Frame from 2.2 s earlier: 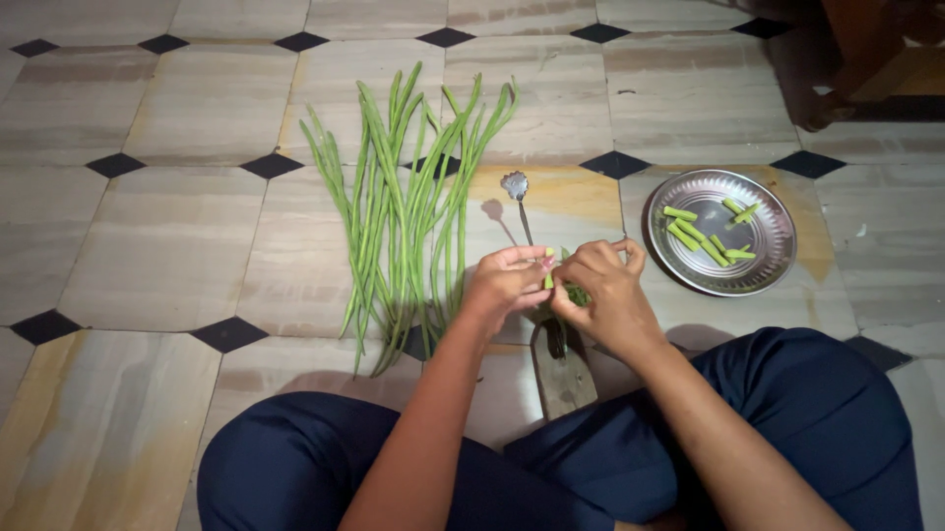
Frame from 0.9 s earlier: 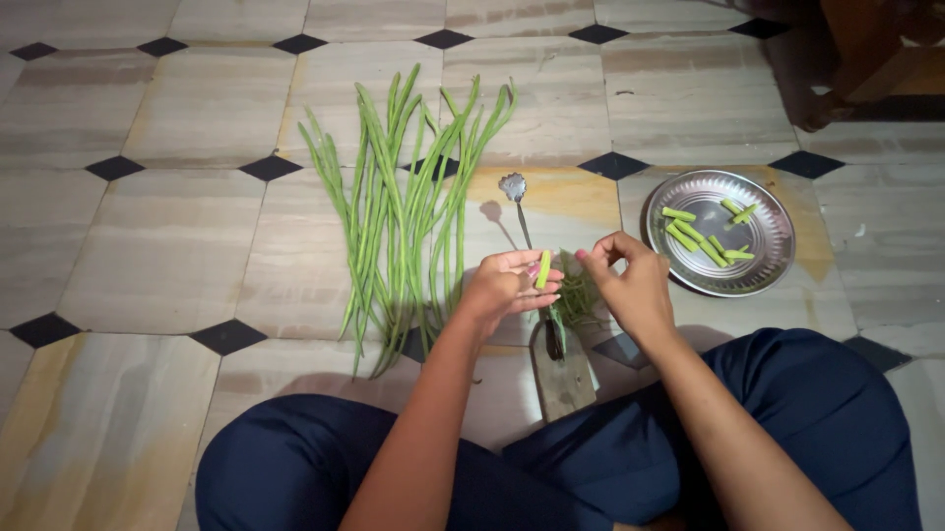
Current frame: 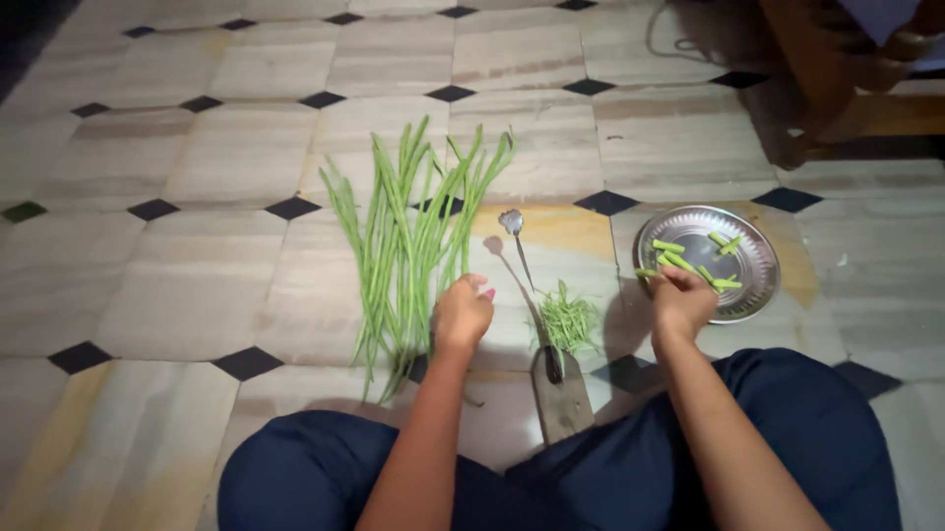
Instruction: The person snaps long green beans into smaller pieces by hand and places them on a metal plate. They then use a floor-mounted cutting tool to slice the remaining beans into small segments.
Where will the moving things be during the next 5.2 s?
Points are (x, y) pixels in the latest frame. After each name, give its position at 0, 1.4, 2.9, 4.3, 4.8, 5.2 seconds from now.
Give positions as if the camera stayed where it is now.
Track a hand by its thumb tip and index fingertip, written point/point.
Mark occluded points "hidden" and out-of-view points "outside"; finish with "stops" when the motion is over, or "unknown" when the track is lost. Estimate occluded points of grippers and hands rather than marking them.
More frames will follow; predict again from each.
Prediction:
short peeled green pod piece: (648, 273) hidden (684, 281) stops
long green bean pod: (464, 265) (494, 247) (420, 311) (404, 293) stops
left hand: (486, 295)/(479, 283) (506, 282)/(513, 253) (519, 302)/(509, 295) (516, 295)/(504, 291) stops
right hand: (656, 279)/(662, 272) (646, 291)/(646, 282) (560, 296)/(559, 293) stops

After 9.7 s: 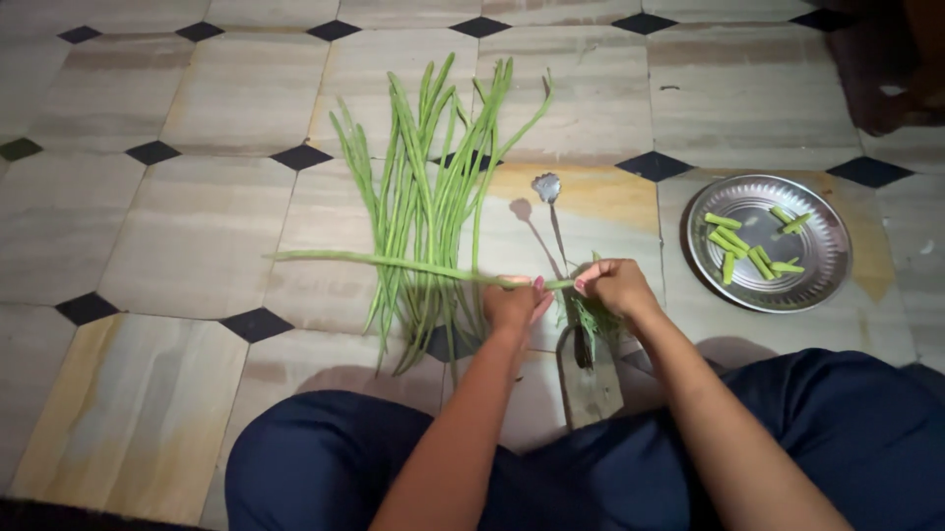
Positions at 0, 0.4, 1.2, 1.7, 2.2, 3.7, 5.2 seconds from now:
long green bean pod: (428, 267) (424, 271) (426, 268) (430, 268) (422, 271) (436, 278) (429, 300)
left hand: (539, 285)/(533, 282) (541, 273)/(531, 274) (539, 288)/(525, 274) (540, 282)/(534, 282) (540, 279)/(525, 269) (539, 291)/(536, 285) (544, 285)/(556, 285)

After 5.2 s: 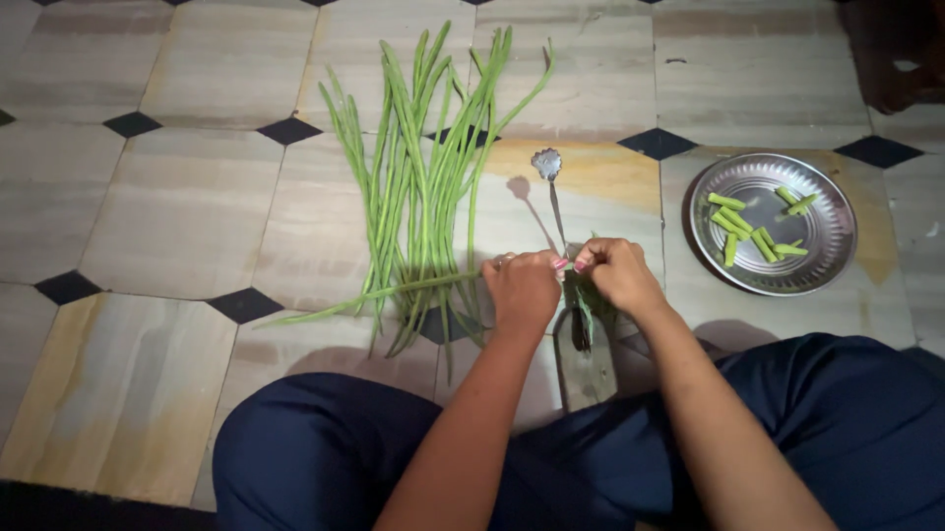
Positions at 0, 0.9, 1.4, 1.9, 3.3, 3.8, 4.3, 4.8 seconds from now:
long green bean pod: (425, 283) (429, 306) (430, 302) (431, 303) (429, 304) (427, 311) (456, 318) (460, 315)
left hand: (544, 268)/(556, 268) (559, 284)/(557, 286) (556, 277)/(558, 282) (546, 269)/(557, 276) (551, 272)/(562, 270) (555, 275)/(555, 272) (546, 271)/(546, 269) (571, 274)/(568, 263)
right hand: (595, 265)/(581, 264) (595, 278)/(583, 280) (588, 275)/(582, 274) (588, 268)/(583, 266) (583, 269)/(578, 269) (578, 272)/(576, 270) (585, 263)/(581, 260) (607, 239)/(605, 240)

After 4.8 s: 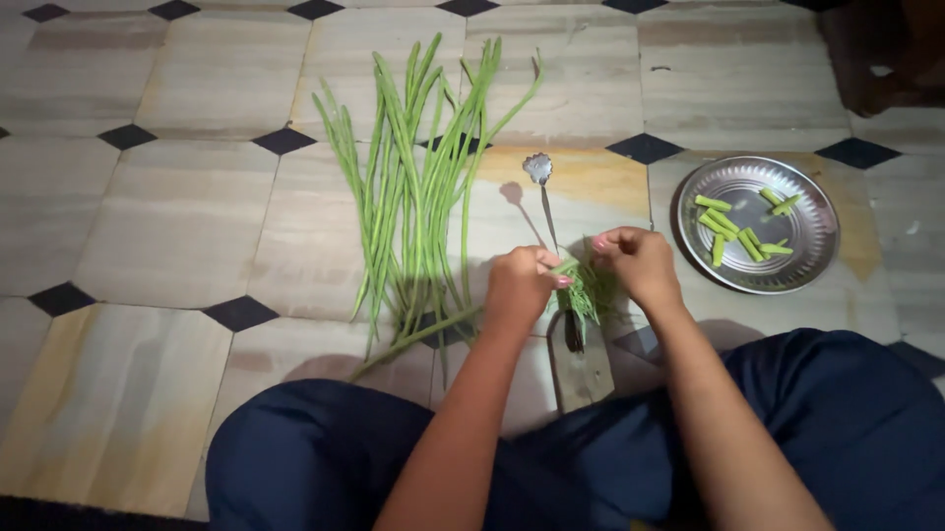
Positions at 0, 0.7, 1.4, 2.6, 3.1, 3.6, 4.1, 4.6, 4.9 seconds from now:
left hand: (562, 276)/(559, 265) (538, 273)/(554, 270) (540, 268)/(549, 266) (539, 265)/(549, 267) (535, 262)/(544, 266) (532, 271)/(546, 270) (533, 266)/(544, 267) (530, 264)/(543, 261) (529, 257)/(540, 259)
right hand: (597, 242)/(595, 242) (593, 259)/(588, 256) (584, 267)/(577, 257) (583, 266)/(583, 258) (577, 258)/(579, 256) (584, 266)/(585, 264) (581, 266)/(583, 264) (587, 256)/(582, 255) (580, 252)/(582, 250)

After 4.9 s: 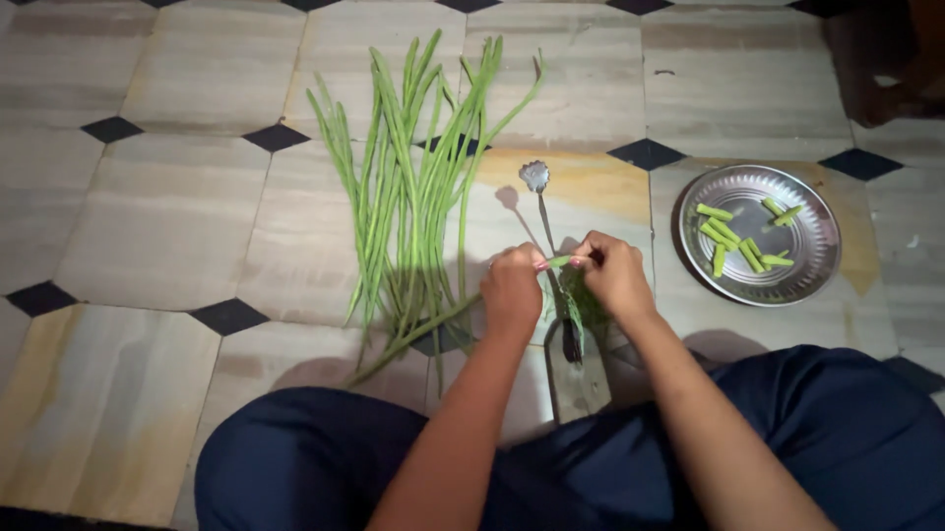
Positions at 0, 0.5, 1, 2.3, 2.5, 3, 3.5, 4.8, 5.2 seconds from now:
long green bean pod: (452, 311) (451, 317) (448, 319) (429, 325) (428, 321) (427, 314) (438, 309) (456, 318) (457, 318)
short green pod end piece: hidden hidden hidden hidden hidden hidden (602, 250) (585, 226) (585, 226)
left hand: (528, 263)/(540, 266) (535, 273)/(541, 275) (534, 276)/(541, 280) (552, 288)/(548, 289) (551, 287)/(549, 288) (546, 285)/(545, 283) (535, 275)/(535, 267) (550, 278)/(544, 275) (544, 280)/(547, 277)
right hand: (579, 259)/(581, 257) (591, 275)/(582, 272) (586, 280)/(578, 278) (584, 282)/(572, 278) (584, 281)/(573, 279) (581, 283)/(571, 280) (623, 258)/(604, 241) (597, 278)/(584, 254) (590, 266)/(583, 255)

